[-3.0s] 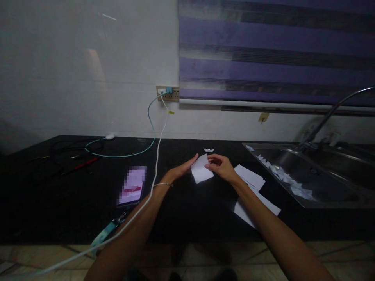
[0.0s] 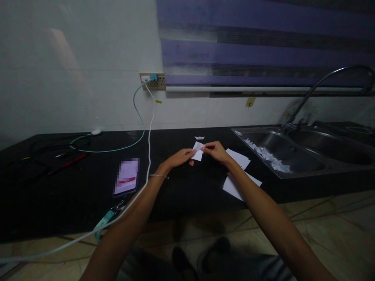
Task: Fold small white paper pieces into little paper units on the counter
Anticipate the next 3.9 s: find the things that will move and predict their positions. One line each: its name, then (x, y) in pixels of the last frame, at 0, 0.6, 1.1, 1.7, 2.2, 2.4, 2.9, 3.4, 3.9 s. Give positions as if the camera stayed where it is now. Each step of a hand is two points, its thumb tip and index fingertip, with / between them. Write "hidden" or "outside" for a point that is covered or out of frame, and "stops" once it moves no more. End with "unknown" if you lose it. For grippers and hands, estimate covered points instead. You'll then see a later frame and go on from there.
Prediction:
right hand: (201, 148)/(202, 153) (199, 153)/(200, 156) (199, 154)/(199, 156) (199, 149)/(198, 145) (198, 150)/(196, 145) (199, 148)/(197, 147) (200, 145)/(197, 144) (198, 150)/(198, 151) (198, 149)/(198, 150)

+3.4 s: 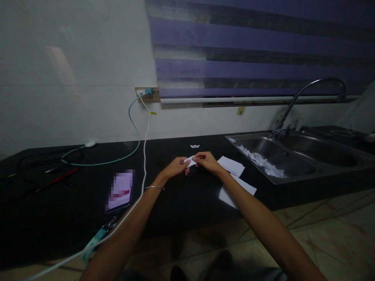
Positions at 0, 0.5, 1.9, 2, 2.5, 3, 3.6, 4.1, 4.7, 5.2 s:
left hand: (193, 161)/(191, 169) (191, 160)/(190, 172) (190, 163)/(189, 170) (190, 163)/(189, 169) (190, 165)/(193, 169) (192, 165)/(195, 170) (193, 162)/(193, 170) (193, 161)/(192, 168) (189, 156)/(192, 160) (190, 157)/(189, 164)
right hand: (192, 159)/(193, 160) (193, 159)/(193, 159) (190, 173)/(187, 157) (190, 172)/(187, 161) (192, 165)/(191, 165) (192, 160)/(191, 161) (192, 159)/(193, 158) (192, 162)/(193, 159) (194, 157)/(193, 156) (195, 159)/(191, 151)

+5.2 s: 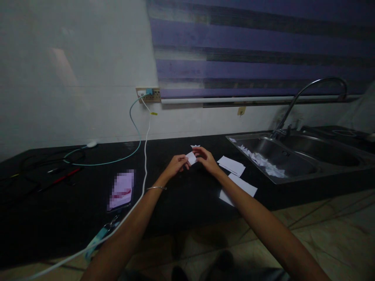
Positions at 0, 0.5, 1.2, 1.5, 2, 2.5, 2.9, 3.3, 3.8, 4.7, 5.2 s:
right hand: (196, 159)/(192, 151) (192, 158)/(192, 155) (193, 163)/(187, 162) (193, 163)/(188, 162) (194, 161)/(190, 161) (195, 164)/(187, 163) (194, 163)/(188, 163) (195, 165)/(187, 166) (195, 165)/(187, 165) (191, 161)/(191, 162) (193, 160)/(192, 161)

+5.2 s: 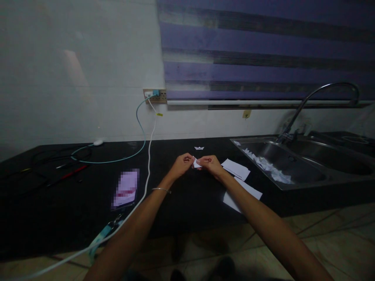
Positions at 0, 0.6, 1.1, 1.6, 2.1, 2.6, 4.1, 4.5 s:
left hand: (196, 159)/(194, 163) (199, 165)/(195, 174) (195, 161)/(191, 170) (195, 162)/(195, 168) (196, 161)/(195, 167) (196, 163)/(195, 168) (194, 160)/(193, 168) (194, 160)/(193, 165)

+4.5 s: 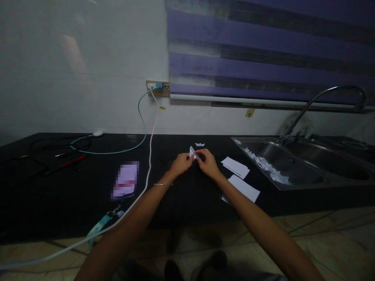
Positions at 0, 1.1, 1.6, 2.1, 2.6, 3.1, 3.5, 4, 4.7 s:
left hand: (194, 155)/(194, 161) (190, 148)/(191, 158) (194, 151)/(194, 159) (190, 148)/(190, 153) (193, 148)/(193, 151) (194, 151)/(192, 152) (194, 152)/(192, 149) (193, 149)/(192, 150) (194, 151)/(195, 156)
right hand: (197, 158)/(194, 153) (195, 158)/(191, 150) (195, 156)/(195, 158) (199, 154)/(198, 152) (200, 151)/(199, 150) (200, 151)/(200, 152) (200, 152)/(202, 151) (200, 151)/(202, 151) (198, 153)/(200, 151)

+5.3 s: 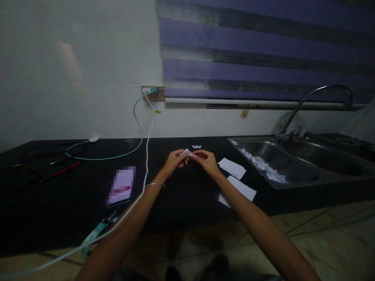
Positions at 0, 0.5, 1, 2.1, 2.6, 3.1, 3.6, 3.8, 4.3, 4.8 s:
small white folding paper: (187, 154) (189, 158) (190, 163) (189, 156) (188, 154) (186, 151) (187, 152) (188, 153) (192, 150) (192, 150)
left hand: (190, 153)/(190, 156) (190, 158)/(191, 159) (191, 163)/(192, 162) (193, 160)/(193, 155) (193, 160)/(191, 161) (192, 156)/(189, 160) (192, 156)/(190, 161) (192, 157)/(190, 161) (192, 155)/(192, 159) (192, 153)/(192, 156)
right hand: (193, 156)/(193, 154) (196, 161)/(194, 159) (196, 167)/(194, 162) (196, 162)/(196, 158) (194, 159)/(198, 158) (193, 157)/(191, 157) stops

